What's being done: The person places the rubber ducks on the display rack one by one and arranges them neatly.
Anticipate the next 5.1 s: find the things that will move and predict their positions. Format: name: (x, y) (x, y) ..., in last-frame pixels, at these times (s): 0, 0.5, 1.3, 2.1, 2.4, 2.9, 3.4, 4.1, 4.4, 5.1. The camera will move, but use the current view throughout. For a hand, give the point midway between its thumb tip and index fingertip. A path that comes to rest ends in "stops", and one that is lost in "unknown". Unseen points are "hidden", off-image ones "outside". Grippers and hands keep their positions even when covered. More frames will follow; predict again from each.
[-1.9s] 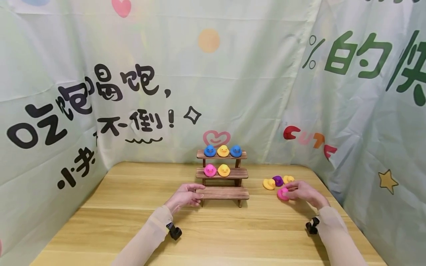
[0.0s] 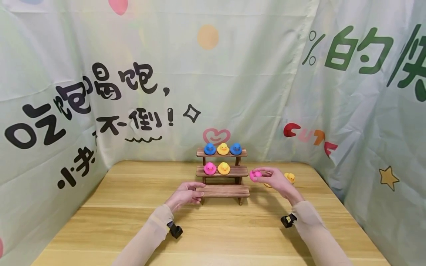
pink rubber duck: (256, 176) (252, 172) (244, 169) (238, 169) stops
right hand: (257, 176) (255, 171) (247, 167) (239, 168) (239, 168) (240, 167) (246, 164) (261, 165) (267, 166) (274, 175)

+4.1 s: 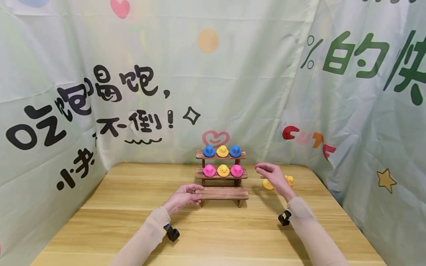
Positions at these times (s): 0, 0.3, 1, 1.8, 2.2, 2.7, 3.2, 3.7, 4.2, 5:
yellow rubber duck: (268, 185) (268, 185) (268, 185) (267, 186) (266, 187) (264, 187) (255, 184) (247, 189) (240, 191) (237, 190)
right hand: (260, 168) (266, 169) (274, 177) (272, 183) (271, 185) (268, 185) (259, 183) (251, 187) (242, 190) (241, 191)

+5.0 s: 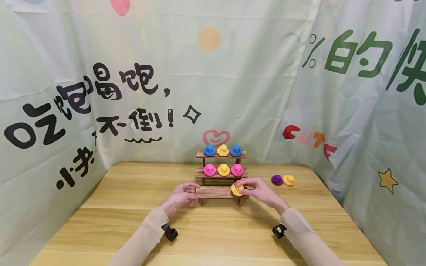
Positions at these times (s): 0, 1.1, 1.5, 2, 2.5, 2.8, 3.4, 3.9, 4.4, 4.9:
yellow rubber duck: (238, 190) (224, 190) (218, 191) (214, 190) (210, 190) stops
right hand: (241, 190) (226, 189) (220, 188) (215, 188) (212, 188) (211, 189) (210, 190) (211, 190) (219, 186) (228, 187)

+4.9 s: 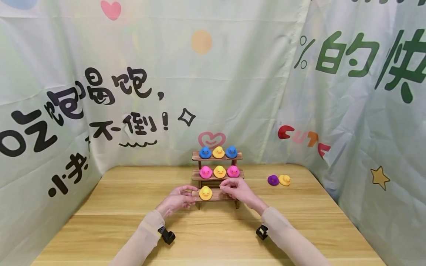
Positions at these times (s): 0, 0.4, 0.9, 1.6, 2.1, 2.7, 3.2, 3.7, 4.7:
purple rubber duck: (273, 180) (273, 180) (273, 180) (273, 180) (273, 180) (269, 183) (267, 184) (262, 184) (255, 184)
right hand: (225, 189) (234, 186) (253, 174) (266, 175) (274, 177) (272, 180) (270, 181) (265, 181) (258, 183)

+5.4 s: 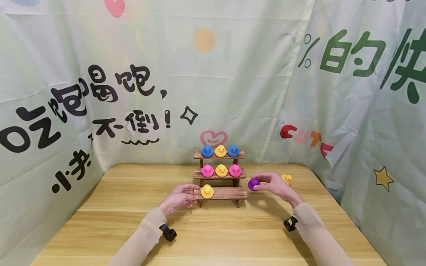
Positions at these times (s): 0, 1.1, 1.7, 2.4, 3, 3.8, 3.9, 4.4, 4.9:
purple rubber duck: (254, 185) (237, 193) (230, 192) (223, 190) stops
right hand: (256, 184) (240, 191) (232, 190) (225, 189) (224, 191) (224, 191) (224, 191) (224, 191) (228, 186)

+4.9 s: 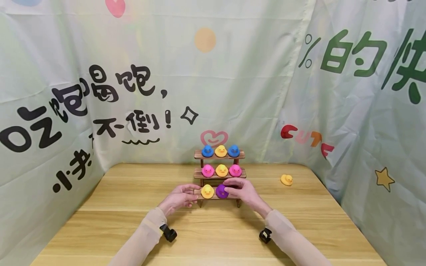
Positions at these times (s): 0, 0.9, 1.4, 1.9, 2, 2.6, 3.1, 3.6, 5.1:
yellow rubber duck: (286, 180) (286, 180) (286, 180) (286, 180) (286, 180) (286, 180) (287, 180) (284, 181) (265, 181)
right hand: (228, 187) (246, 181) (262, 179) (274, 177) (277, 176) (291, 176) (293, 176) (289, 179) (269, 180)

